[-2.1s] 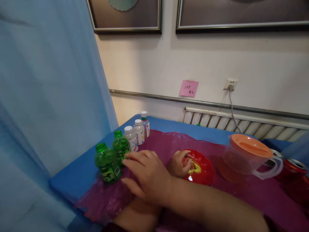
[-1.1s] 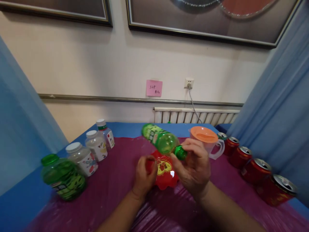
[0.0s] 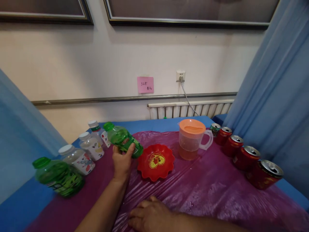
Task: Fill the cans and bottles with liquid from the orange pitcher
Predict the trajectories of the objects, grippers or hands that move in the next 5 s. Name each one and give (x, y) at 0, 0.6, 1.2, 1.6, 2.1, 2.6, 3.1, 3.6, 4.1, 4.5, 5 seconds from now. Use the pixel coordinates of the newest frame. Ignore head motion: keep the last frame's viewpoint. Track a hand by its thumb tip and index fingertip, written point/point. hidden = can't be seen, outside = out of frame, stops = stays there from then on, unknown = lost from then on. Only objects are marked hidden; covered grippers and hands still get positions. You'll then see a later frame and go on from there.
green plastic bottle: (123, 140) (112, 132) (142, 143) (152, 149) (152, 152) (153, 154) stops
clear pitcher with orange lid: (191, 139) (191, 139) (191, 139) (191, 139) (188, 140) (189, 134) (181, 130) (177, 131) stops
left hand: (131, 142)/(125, 140) (122, 132)/(117, 132) (148, 147)/(141, 141) (156, 154)/(150, 146) (155, 158)/(150, 149) (157, 162)/(152, 152) (157, 163)/(153, 151) (158, 165)/(154, 152) stops
right hand: outside/(131, 227) outside/(129, 229) outside/(127, 225) (206, 158)/(209, 152) (205, 130)/(207, 140) (199, 111)/(206, 118) (183, 107)/(198, 113) (178, 109)/(194, 113) (174, 110)/(191, 113) (173, 110)/(190, 113) (172, 109)/(192, 111)

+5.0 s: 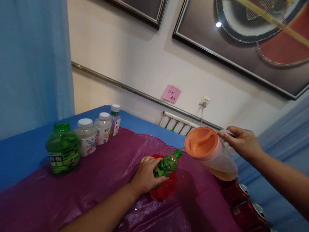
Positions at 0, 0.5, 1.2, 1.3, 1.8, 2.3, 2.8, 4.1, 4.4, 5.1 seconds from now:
clear pitcher with orange lid: (211, 153) (212, 153) (214, 153) (214, 153) (215, 152) (216, 152) (217, 151) (221, 149) stops
right hand: (217, 132)/(230, 142) (219, 132)/(232, 142) (221, 131)/(236, 141) (221, 131)/(236, 141) (222, 130)/(235, 141) (223, 130)/(237, 141) (225, 130)/(237, 140) (228, 127)/(242, 138) stops

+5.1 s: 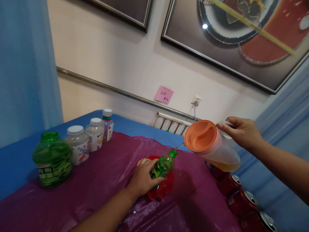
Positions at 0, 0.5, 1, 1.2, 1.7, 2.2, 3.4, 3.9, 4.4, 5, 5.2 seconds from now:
green plastic bottle: (162, 167) (162, 167) (162, 167) (162, 167) (162, 167) (162, 167) (162, 168) (162, 168) (163, 168) (159, 165) (159, 161)
clear pitcher with orange lid: (211, 145) (212, 145) (213, 145) (213, 145) (213, 146) (213, 146) (212, 146) (212, 148) (209, 149) (198, 164) (196, 168)
left hand: (162, 180)/(161, 164) (162, 179)/(161, 165) (162, 179)/(161, 164) (162, 179)/(161, 165) (162, 180)/(161, 166) (162, 180)/(161, 165) (162, 180)/(162, 165) (162, 179)/(162, 165) (163, 180)/(162, 166) (161, 172)/(158, 158) (161, 167)/(157, 158)
right hand: (216, 124)/(230, 133) (216, 124)/(229, 133) (218, 125)/(232, 134) (218, 125)/(232, 134) (217, 125)/(232, 133) (217, 125)/(231, 133) (216, 126)/(230, 135) (216, 127)/(227, 135) (213, 128)/(225, 136) (215, 149)/(218, 161) (217, 160)/(218, 173)

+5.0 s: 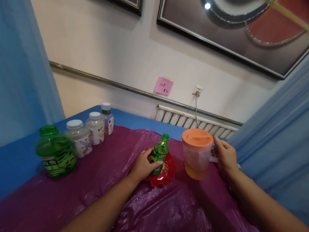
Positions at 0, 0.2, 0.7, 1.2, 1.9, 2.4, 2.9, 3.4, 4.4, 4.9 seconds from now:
green plastic bottle: (159, 155) (158, 152) (159, 153) (170, 168) (257, 173) (213, 141) (213, 140) (218, 141) stops
left hand: (161, 162)/(158, 149) (160, 158)/(157, 149) (162, 161)/(155, 147) (167, 180)/(163, 154) (164, 164)/(165, 153) unknown
right hand: (215, 138)/(217, 150) (217, 149)/(217, 161) (222, 167)/(228, 163) (165, 181)/(174, 154) (241, 178)/(250, 176) (210, 139)/(214, 140) (214, 142)/(218, 142) outside/(134, 220) outside/(102, 225) outside

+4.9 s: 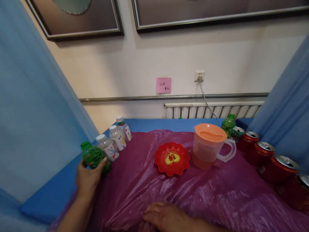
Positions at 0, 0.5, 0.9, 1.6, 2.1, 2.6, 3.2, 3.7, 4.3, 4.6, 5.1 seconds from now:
green plastic bottle: (95, 159) (138, 150) (167, 143) (168, 148) (170, 149) stops
clear pitcher with orange lid: (208, 146) (208, 146) (208, 146) (204, 141) (198, 126) (190, 126) (189, 125) (190, 124) (192, 124) stops
right hand: outside/(143, 225) outside/(151, 219) (234, 160)/(241, 157) (221, 127)/(225, 137) (205, 104)/(217, 111) (189, 107)/(208, 110) (187, 107)/(205, 109) (188, 105)/(207, 108) (190, 105)/(210, 107) stops

